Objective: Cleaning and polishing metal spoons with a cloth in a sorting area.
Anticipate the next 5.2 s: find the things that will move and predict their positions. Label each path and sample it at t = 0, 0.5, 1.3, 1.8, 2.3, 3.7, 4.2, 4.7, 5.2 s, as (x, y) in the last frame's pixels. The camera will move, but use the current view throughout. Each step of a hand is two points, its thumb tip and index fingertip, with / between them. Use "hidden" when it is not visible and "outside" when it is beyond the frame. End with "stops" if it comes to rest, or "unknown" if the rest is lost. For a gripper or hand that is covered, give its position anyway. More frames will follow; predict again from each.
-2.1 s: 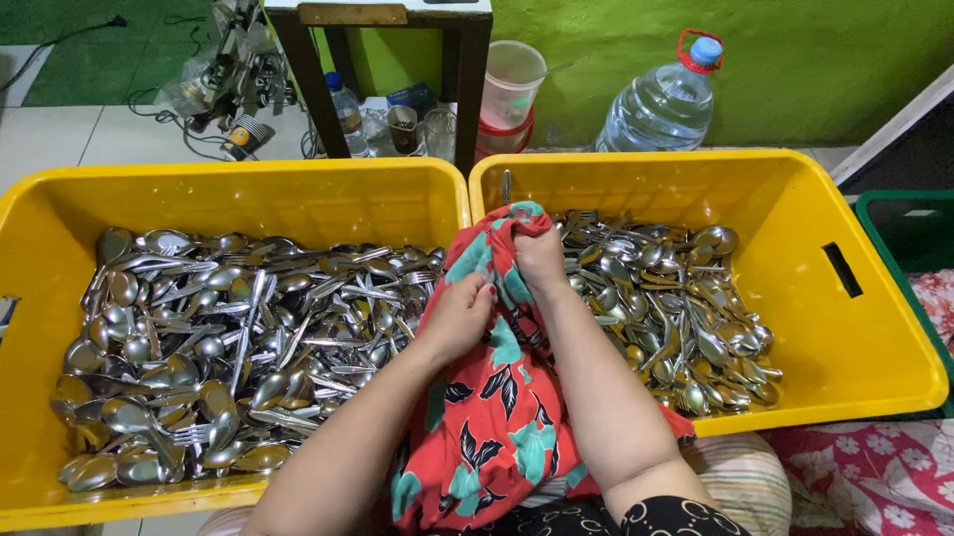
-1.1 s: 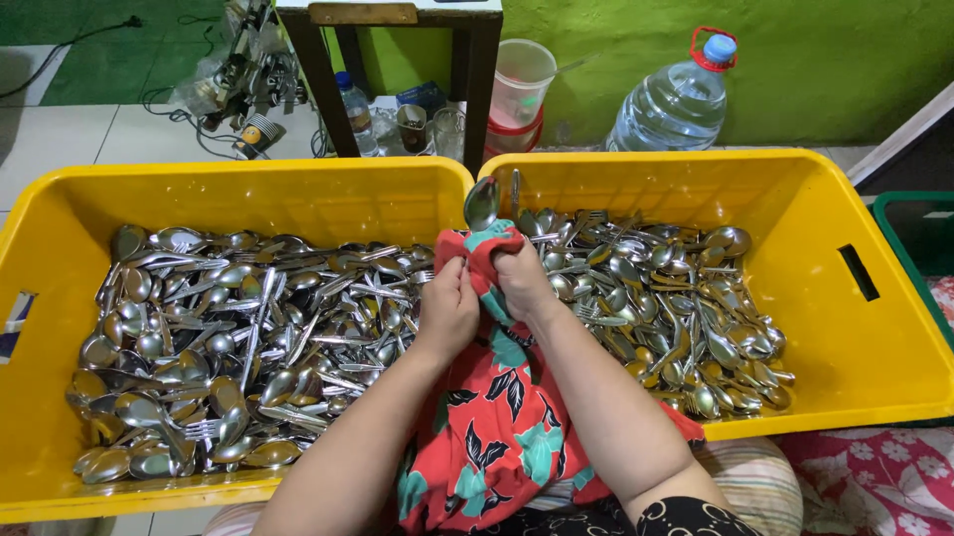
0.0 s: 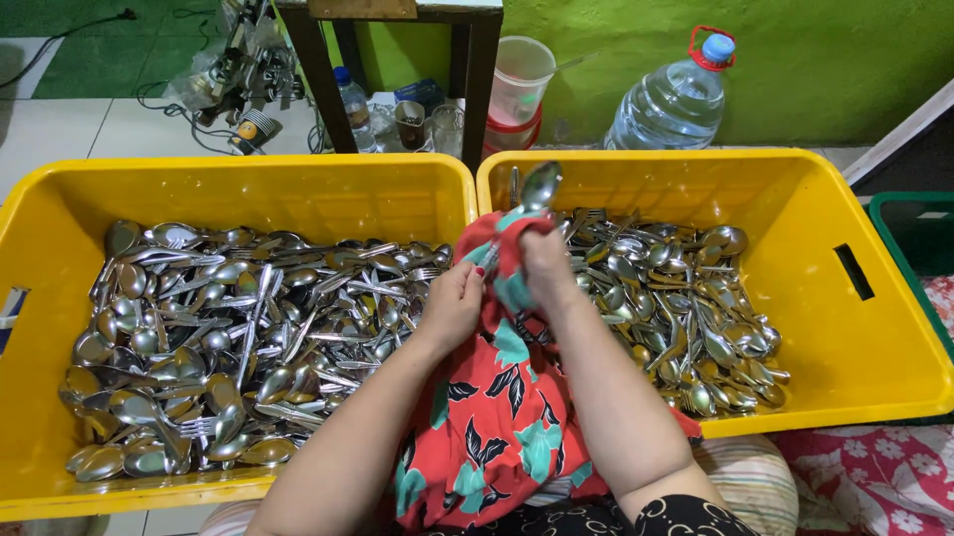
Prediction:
red floral cloth: (495, 387) (497, 387) (492, 387) (495, 391) (491, 394) (489, 405) (483, 406) (480, 389) (475, 386)
metal spoon: (520, 220) (521, 224) (529, 205) (498, 176) (481, 184) (416, 235) (398, 247) (390, 245) (507, 191)
left hand: (478, 272)/(482, 295) (486, 274)/(487, 295) (473, 264)/(485, 279) (480, 263)/(467, 277) (490, 267)/(472, 270) (408, 232)/(415, 240) (370, 223)/(382, 242) (355, 220)/(367, 235) (400, 231)/(409, 240)
right hand: (509, 230)/(506, 224) (522, 238)/(527, 228) (506, 245)/(506, 231) (489, 249)/(499, 249) (500, 239)/(488, 241) (456, 298)/(441, 289) (447, 318)/(430, 311) (487, 233)/(481, 225) (513, 237)/(503, 228)

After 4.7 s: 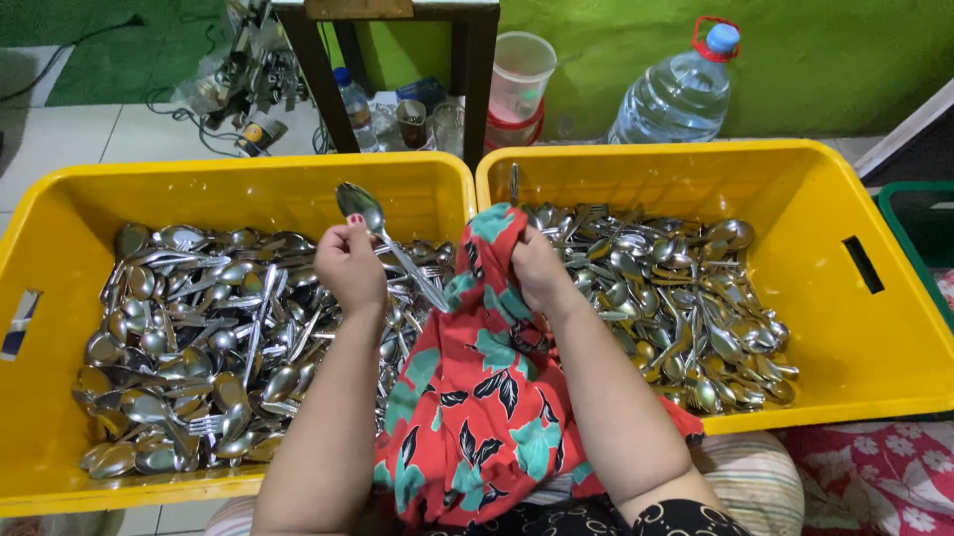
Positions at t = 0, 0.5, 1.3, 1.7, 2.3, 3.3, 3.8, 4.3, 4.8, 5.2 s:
red floral cloth: (480, 387) (477, 384) (478, 376) (477, 377) (481, 377) (479, 371) (479, 371) (491, 378) stops
metal spoon: (391, 244) (507, 189) hidden hidden hidden hidden hidden hidden hidden hidden
metal spoon: hidden hidden hidden hidden hidden hidden (450, 234) (497, 261) (492, 254) (506, 253)
left hand: (356, 220)/(367, 235) (401, 231)/(411, 239) (417, 340)/(404, 348) (419, 346)/(425, 351) (397, 298)/(362, 292) (423, 295)/(431, 282) (436, 258)/(447, 247) (491, 277)/(493, 291) (487, 273)/(491, 288) (495, 278)/(495, 290)
right hand: (485, 231)/(479, 223) (513, 235)/(503, 226) (492, 227)/(485, 225) (486, 225)/(484, 227) (477, 234)/(486, 233) (482, 241)/(499, 226) (486, 230)/(500, 212) (529, 219)/(518, 220) (506, 236)/(504, 211) (548, 209)/(538, 210)

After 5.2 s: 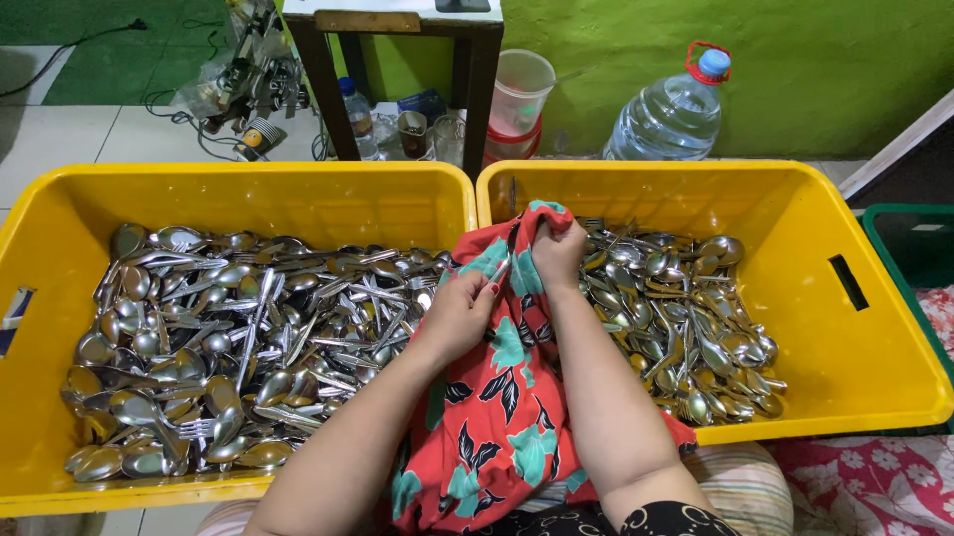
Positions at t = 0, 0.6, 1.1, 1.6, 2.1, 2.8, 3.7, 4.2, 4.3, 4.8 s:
metal spoon: (504, 265) (494, 231) (505, 225) (500, 269) (496, 224) (527, 223) (550, 204) (518, 203) (534, 199) (572, 194)
left hand: (493, 289)/(492, 301) (479, 278)/(485, 295) (482, 281)/(489, 299) (492, 285)/(492, 300) (473, 275)/(478, 294) (479, 280)/(488, 294) (480, 264)/(476, 236) (489, 274)/(488, 279) (486, 276)/(483, 264) (508, 326)/(497, 333)
right hand: (546, 223)/(536, 224) (514, 239)/(504, 233) (505, 243)/(511, 223) (543, 224)/(534, 230) (515, 239)/(500, 239) (540, 227)/(532, 226) (513, 245)/(509, 235) (511, 245)/(506, 242) (509, 233)/(496, 232) (560, 222)/(548, 216)

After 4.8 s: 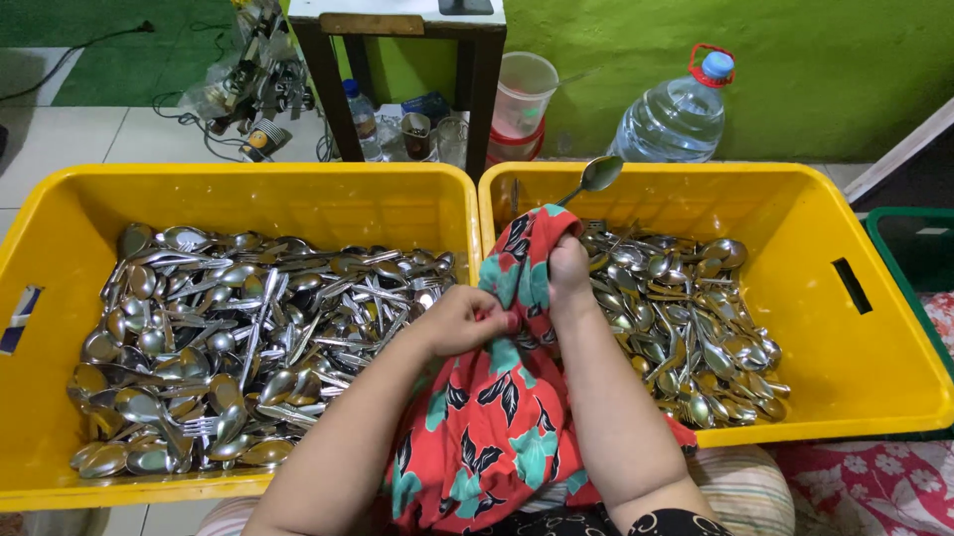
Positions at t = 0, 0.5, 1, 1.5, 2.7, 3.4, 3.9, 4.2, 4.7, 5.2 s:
red floral cloth: (489, 387) (489, 378) (478, 402) (477, 402) (471, 402) (462, 385) (464, 381) (468, 383) (469, 378) (483, 384)
metal spoon: (571, 195) (591, 189) (429, 254) (441, 248) (440, 226) hidden hidden hidden hidden hidden
small metal spoon: hidden hidden hidden hidden hidden hidden hidden hidden (433, 233) (484, 276)
left hand: (506, 327)/(495, 333) (509, 302)/(516, 274) (424, 236)/(428, 232) (455, 259)/(450, 264) (389, 222)/(418, 235) (373, 348)/(362, 329) (361, 352)/(359, 348) (364, 315)/(364, 319) (409, 254)/(418, 252) (473, 288)/(483, 295)
right hand: (559, 223)/(547, 217) (551, 227)/(549, 218) (479, 316)/(459, 307) (467, 290)/(448, 285) (470, 280)/(457, 274) (485, 249)/(492, 258) (478, 249)/(488, 255) (478, 255)/(487, 254) (482, 252)/(505, 242) (507, 241)/(500, 236)

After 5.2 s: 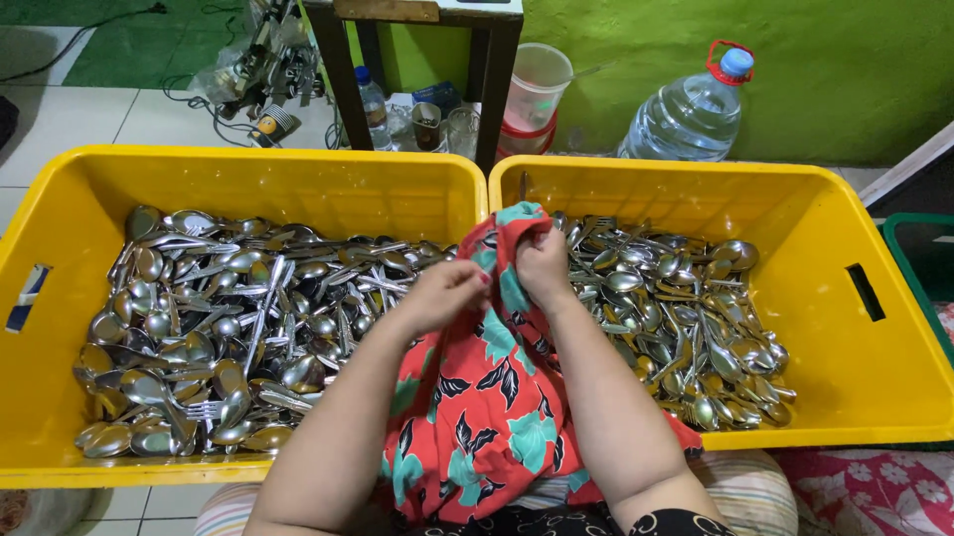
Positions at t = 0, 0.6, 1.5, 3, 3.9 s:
small metal spoon: (490, 271) (495, 258) (495, 258) (491, 258) (503, 215)
left hand: (479, 283)/(488, 290) (494, 278)/(491, 292) (495, 274)/(496, 290) (484, 275)/(486, 290) (483, 264)/(478, 281)

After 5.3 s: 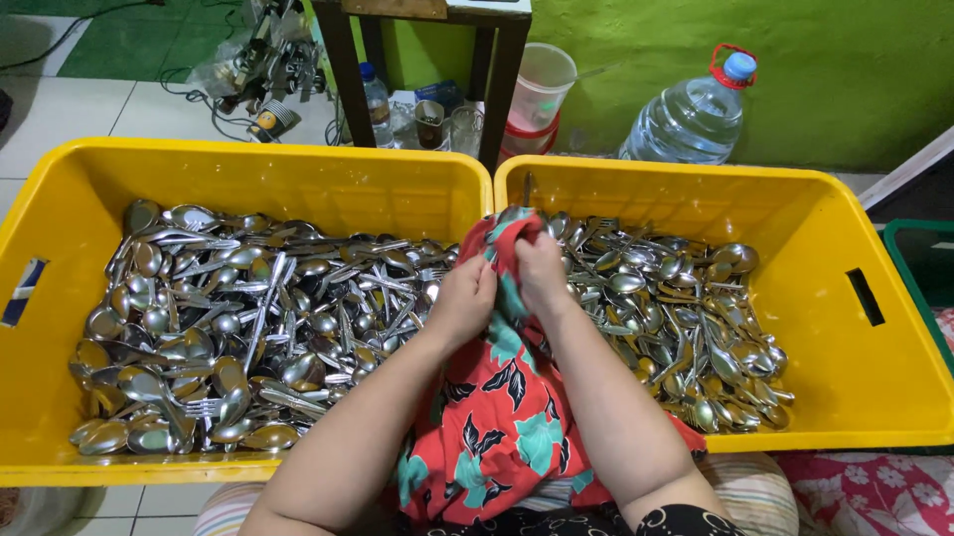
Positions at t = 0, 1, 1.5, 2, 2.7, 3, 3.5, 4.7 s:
red floral cloth: (498, 387) (498, 388) (499, 383) (497, 384) (492, 382) (494, 382) (490, 378) (485, 372)
small metal spoon: (507, 231) (510, 222) (533, 235) (526, 226) (538, 218) (544, 205) (580, 204) hidden
left hand: (492, 271)/(490, 286) (495, 269)/(489, 288) (506, 281)/(500, 302) (477, 257)/(481, 281) (481, 249)/(470, 268) (491, 247)/(479, 240) (472, 270)/(469, 256) (398, 278)/(407, 278)
right hand: (509, 241)/(505, 231) (522, 249)/(514, 234) (547, 223)/(544, 226) (513, 243)/(513, 231) (494, 262)/(496, 243) (508, 247)/(505, 231) (574, 219)/(547, 220) (530, 223)/(524, 232)

